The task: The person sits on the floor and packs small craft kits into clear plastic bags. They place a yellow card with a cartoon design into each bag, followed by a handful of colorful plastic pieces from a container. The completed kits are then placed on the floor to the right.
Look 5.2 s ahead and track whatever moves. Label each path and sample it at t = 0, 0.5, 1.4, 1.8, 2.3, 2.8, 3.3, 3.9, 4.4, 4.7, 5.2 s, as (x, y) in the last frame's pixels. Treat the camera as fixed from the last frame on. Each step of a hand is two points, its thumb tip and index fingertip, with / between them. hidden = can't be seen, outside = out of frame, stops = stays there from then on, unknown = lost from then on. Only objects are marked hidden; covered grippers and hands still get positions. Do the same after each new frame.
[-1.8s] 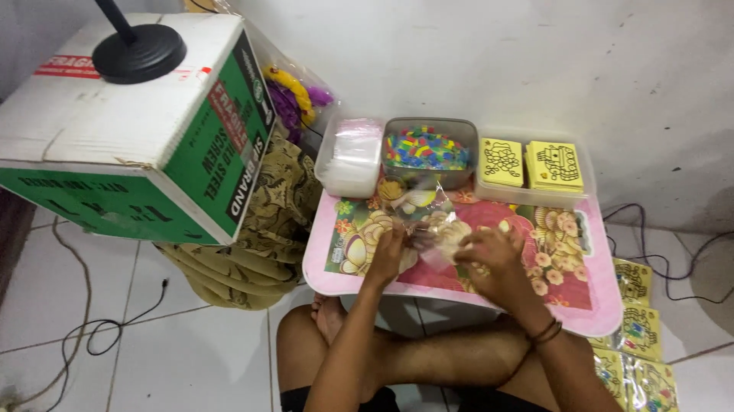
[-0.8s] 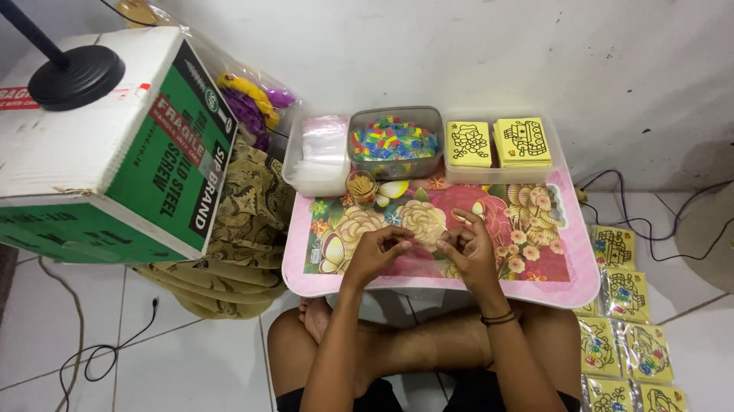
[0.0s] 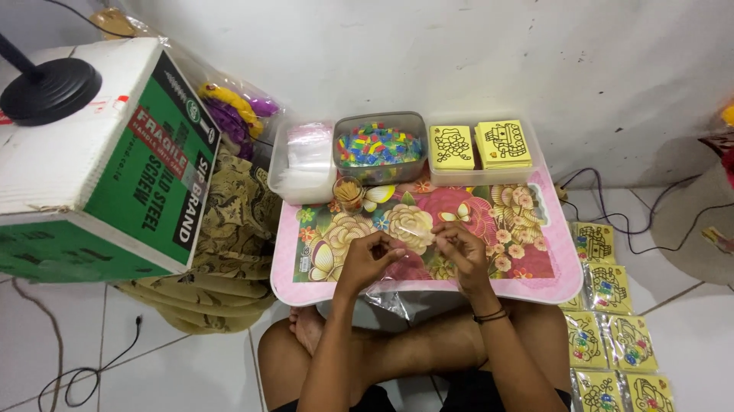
clear plastic bag: (399, 265) (401, 271) (401, 273) (397, 275) (396, 276) (400, 275) (401, 269) (405, 268) (406, 268) (405, 266) (430, 227)
yellow card with tank drawing: (502, 141) (497, 144) (507, 126) (461, 196) (443, 218) (444, 222) (429, 241) (406, 268) (404, 273) (400, 277) (418, 230)
left hand: (405, 255)/(397, 250) (406, 256)/(399, 249) (406, 257)/(399, 250) (404, 258)/(397, 252) (406, 256)/(399, 252) (405, 253)/(400, 250) (401, 252)/(401, 249) (399, 250)/(403, 248) (402, 253)/(401, 247) (402, 249)/(403, 245) (392, 238)/(392, 245)
right hand: (437, 240)/(435, 248) (504, 160)/(500, 140) (532, 135)/(525, 131) (501, 203)/(494, 189) (470, 226)/(478, 208) (470, 228)/(476, 210) (455, 237)/(454, 221) (437, 251)/(426, 245) (429, 264)/(422, 247) (428, 269)/(421, 253) (447, 234)/(448, 219)

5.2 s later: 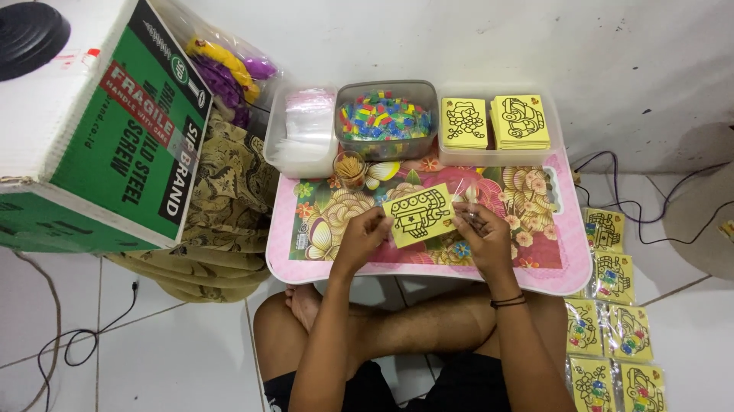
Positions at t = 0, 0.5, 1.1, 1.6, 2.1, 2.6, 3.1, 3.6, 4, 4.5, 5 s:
clear plastic bag: (434, 211) (420, 222) (415, 220) (407, 220) (406, 221) (408, 219) (413, 217) (406, 214) (403, 216) stops
yellow card with tank drawing: (421, 214) (404, 223) (399, 221) (402, 219) (402, 221) (401, 219) (397, 218) (393, 216) stops
thin wooden stick: hidden hidden hidden hidden (349, 174) (378, 156) (480, 212) (438, 212) hidden hidden hidden
left hand: (392, 220)/(392, 228) (385, 220)/(387, 221) (382, 218)/(383, 220) (387, 218)/(388, 216) (385, 217)/(387, 219) (385, 217)/(387, 216) (380, 215)/(381, 216) (374, 211)/(378, 210) (383, 218)/(380, 211) stops
right hand: (452, 220)/(454, 203) (446, 226)/(441, 221) (474, 206)/(474, 199) (383, 166)/(373, 161) (359, 174)/(359, 173) (392, 155)/(392, 149) (489, 217)/(492, 210) (435, 220)/(434, 208) (420, 228)/(418, 214) (442, 206)/(423, 201) (430, 223)/(415, 225)

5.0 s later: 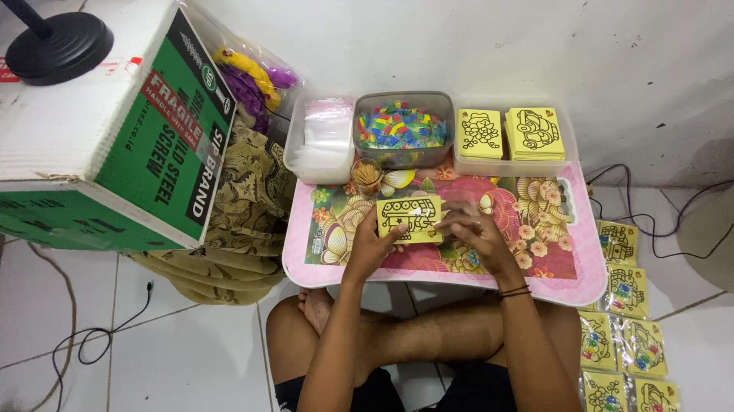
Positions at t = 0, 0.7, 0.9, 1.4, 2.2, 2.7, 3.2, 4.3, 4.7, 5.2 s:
clear plastic bag: (420, 220) (415, 222) (414, 222) (416, 221) (423, 221) (426, 222) (424, 225) (434, 233) (434, 236) (424, 212)
yellow card with tank drawing: (409, 220) (409, 222) (409, 222) (410, 221) (409, 222) (412, 223) (412, 225) (422, 236) (422, 238) (411, 217)
small packet of colorful pieces: hidden hidden hidden (402, 112) (485, 217) (430, 215) (428, 216) (411, 222) (407, 223) (395, 206)
left hand: (404, 226)/(396, 215) (406, 229)/(397, 217) (404, 228)/(397, 218) (407, 229)/(400, 221) (403, 228)/(396, 219) (406, 229)/(400, 220) (405, 230)/(400, 220) (404, 226)/(402, 239) (403, 225)/(409, 222) (386, 211)/(391, 208)
right hand: (451, 229)/(435, 230) (419, 141)/(411, 131) (411, 132)/(396, 122) (408, 112)/(401, 109) (502, 219)/(496, 210) (455, 219)/(454, 209) (443, 221)/(445, 194) (429, 228)/(430, 221) (423, 227)/(432, 226) (498, 188)/(466, 174)

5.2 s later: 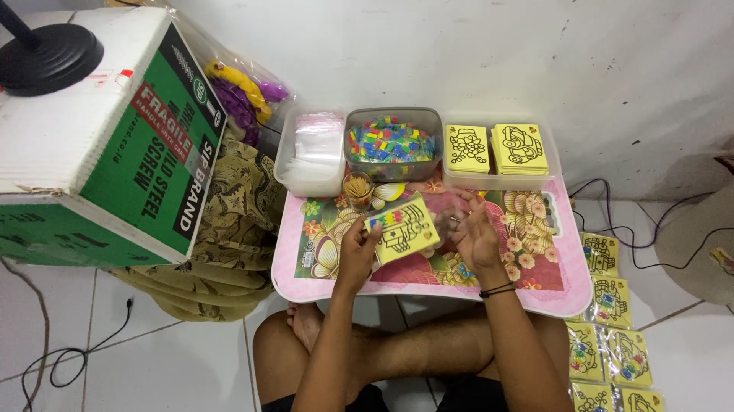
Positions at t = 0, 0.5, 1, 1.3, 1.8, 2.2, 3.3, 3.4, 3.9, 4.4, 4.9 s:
clear plastic bag: (415, 225) (420, 237) (418, 249) (425, 246) (422, 248) (418, 244) (637, 298) (625, 296) (570, 289) (566, 276) hidden
yellow card with tank drawing: (403, 230) (420, 245) (418, 251) (425, 248) (423, 248) (418, 244) (638, 299) (627, 297) (570, 289) (566, 276) hidden
small packet of colorful pieces: (387, 220) (405, 258) (402, 264) (410, 261) (411, 261) (405, 257) (616, 302) (606, 300) hidden hidden hidden
left hand: (378, 225)/(383, 221) (392, 237)/(382, 209) (396, 243)/(395, 217) (397, 239)/(390, 215) (398, 242)/(392, 227) (394, 238)/(397, 224) (394, 235)/(397, 230) (393, 237)/(395, 230) (393, 237)/(397, 233) stops
right hand: (485, 202)/(455, 188) (438, 222)/(459, 184) (430, 231)/(428, 217) (439, 221)/(438, 227) (437, 218)/(434, 224) (436, 225)/(438, 203) (655, 303)/(661, 287) (639, 300)/(647, 284) (578, 288)/(578, 276) (553, 296)/(557, 283) (622, 235)/(633, 220)

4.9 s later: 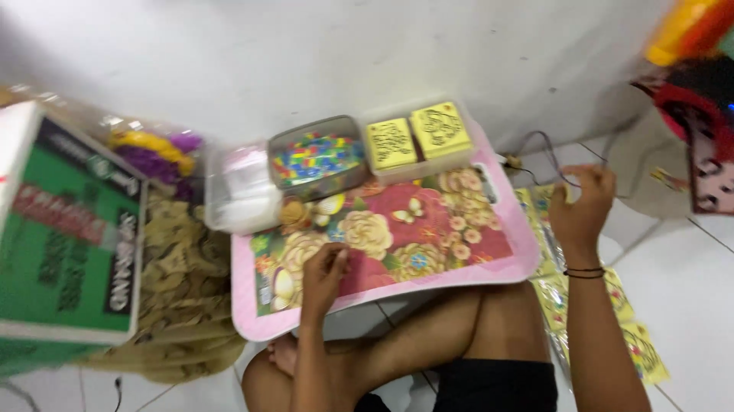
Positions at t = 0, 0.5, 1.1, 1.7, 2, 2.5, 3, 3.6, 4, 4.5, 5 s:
clear plastic bag: hidden hidden (242, 192) (237, 209) (324, 263) (342, 248) (352, 261) (349, 264) (346, 264) (342, 261) (343, 272)
yellow card with car drawing: (440, 127) (440, 127) (440, 127) (440, 127) (440, 127) (440, 127) (440, 127) (440, 127) (434, 130) (418, 132) (401, 196)
left hand: (344, 253)/(350, 250) (339, 254)/(343, 251) (334, 254)/(339, 251) (331, 251)/(341, 247) (291, 248)/(331, 238) (330, 253)/(333, 251) (342, 258)/(346, 256) stops
right hand: (556, 192)/(560, 176) (267, 189)/(254, 177) (250, 198)/(249, 196) (263, 206)/(267, 205) (343, 264)/(340, 270) (358, 261)/(363, 212) (373, 244)/(374, 227) (416, 151)/(413, 154) (438, 150)/(429, 139) (450, 137)/(436, 137) (423, 215)/(432, 194)

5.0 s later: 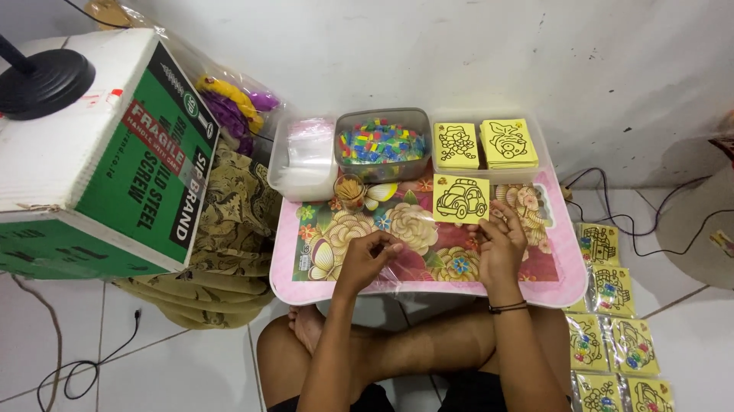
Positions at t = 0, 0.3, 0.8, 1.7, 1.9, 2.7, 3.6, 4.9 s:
clear plastic bag: (395, 259) (394, 262) (393, 264) (399, 263) (400, 263) (396, 268) (403, 265) (427, 236)
yellow card with car drawing: (461, 199) (450, 218) (452, 213) (453, 223) (450, 220) (438, 235) (404, 267) (414, 237)
left hand: (401, 248)/(398, 247) (403, 253)/(401, 248) (402, 250)/(401, 248) (400, 244)/(402, 248) (403, 249)/(402, 247) (402, 250)/(403, 252) (395, 243)/(401, 240) (387, 233)/(400, 227)
right hand: (483, 222)/(495, 203) (478, 228)/(486, 209) (479, 228)/(487, 211) (482, 229)/(486, 212) (480, 229)/(486, 212) (467, 233)/(467, 216) (432, 262)/(429, 247) (441, 241)/(446, 210)

